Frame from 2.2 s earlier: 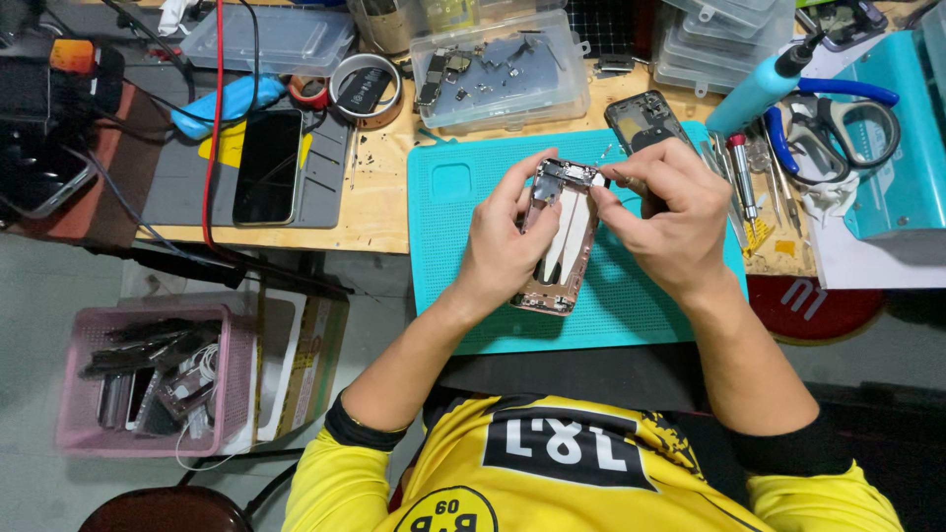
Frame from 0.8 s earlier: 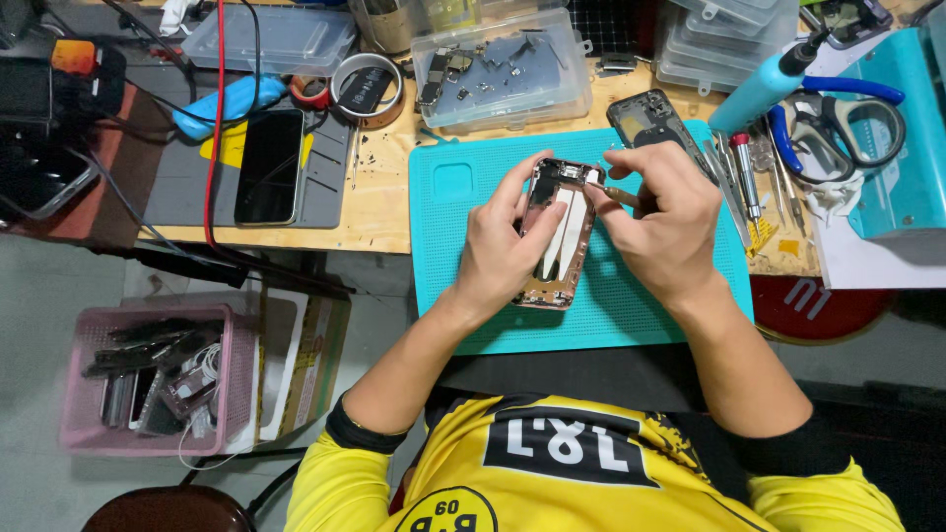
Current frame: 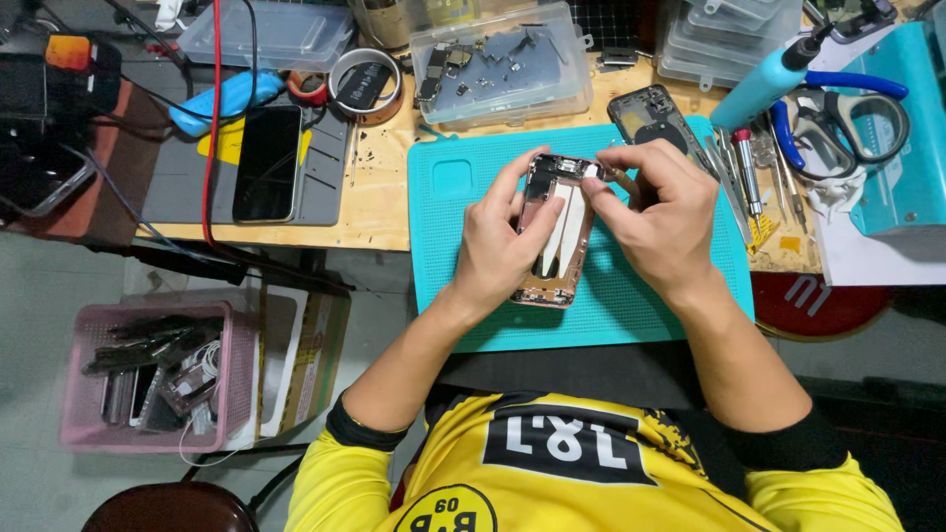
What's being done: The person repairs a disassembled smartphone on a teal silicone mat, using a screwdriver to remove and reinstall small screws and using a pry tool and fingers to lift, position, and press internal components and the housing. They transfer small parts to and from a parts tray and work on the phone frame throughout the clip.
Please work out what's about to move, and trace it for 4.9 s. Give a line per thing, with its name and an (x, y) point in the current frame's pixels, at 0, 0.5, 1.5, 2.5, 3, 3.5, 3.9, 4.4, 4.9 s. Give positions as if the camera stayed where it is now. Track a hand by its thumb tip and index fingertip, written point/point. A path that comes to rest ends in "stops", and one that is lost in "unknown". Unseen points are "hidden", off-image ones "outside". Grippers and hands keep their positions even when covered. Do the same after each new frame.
small bronze-handled screwdriver: (625, 182) (606, 191) (605, 195) (608, 190) (602, 206) (628, 180) (636, 175) (629, 155) (625, 154)
right hand: (590, 180)/(604, 157) (592, 174)/(603, 170) (598, 176)/(603, 172) (599, 173)/(603, 168) (590, 178)/(602, 173) (592, 178)/(592, 161) (589, 184)/(594, 167) stops

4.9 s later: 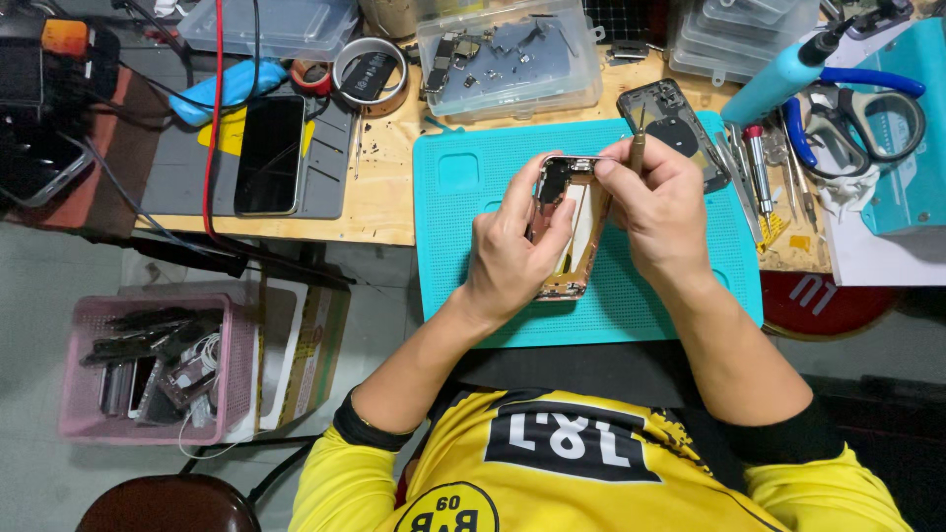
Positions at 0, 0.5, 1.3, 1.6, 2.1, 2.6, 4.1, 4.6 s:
small bronze-handled screwdriver: (637, 149) (635, 150) (638, 149) (635, 157) (634, 164) (629, 167) (625, 158) (617, 160)
left hand: (571, 203)/(551, 150) (568, 202)/(548, 150) (569, 202)/(549, 152) (565, 207)/(548, 158) (572, 213)/(553, 159) (550, 195)/(553, 185) (550, 210)/(561, 180) (552, 208)/(567, 190)
right hand: (604, 164)/(603, 168) (598, 167)/(599, 163) (604, 163)/(601, 159) (587, 178)/(595, 162) (583, 176)/(594, 172) (581, 181)/(586, 178) (593, 164)/(589, 180) (573, 184)/(582, 183)

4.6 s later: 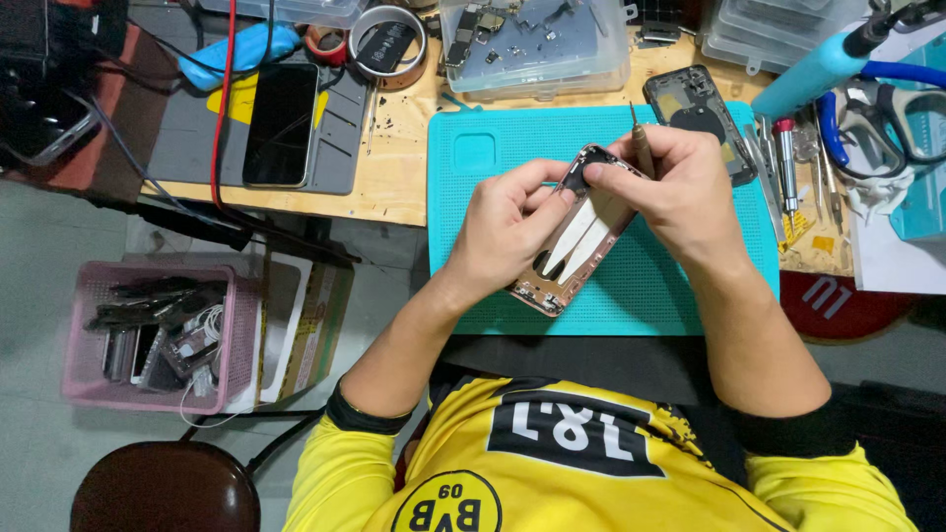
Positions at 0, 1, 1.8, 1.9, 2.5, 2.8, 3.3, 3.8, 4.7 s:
small bronze-handled screwdriver: (641, 148) (651, 156) (627, 166) (627, 167) (629, 164) (621, 168) (619, 163) (629, 158) (620, 164)
left hand: (571, 195)/(587, 177) (562, 187)/(573, 178) (566, 196)/(572, 181) (564, 196)/(573, 181) (564, 202)/(573, 184) (567, 199)/(577, 183) (572, 200)/(578, 184) (569, 192)/(572, 186) (566, 198)/(564, 198)
right hand: (594, 171)/(603, 170) (596, 184)/(601, 148) (608, 184)/(606, 156) (608, 185)/(606, 155) (614, 176)/(609, 159) (605, 175)/(617, 165) (608, 178)/(617, 164) (611, 186)/(604, 155) (602, 186)/(599, 162)

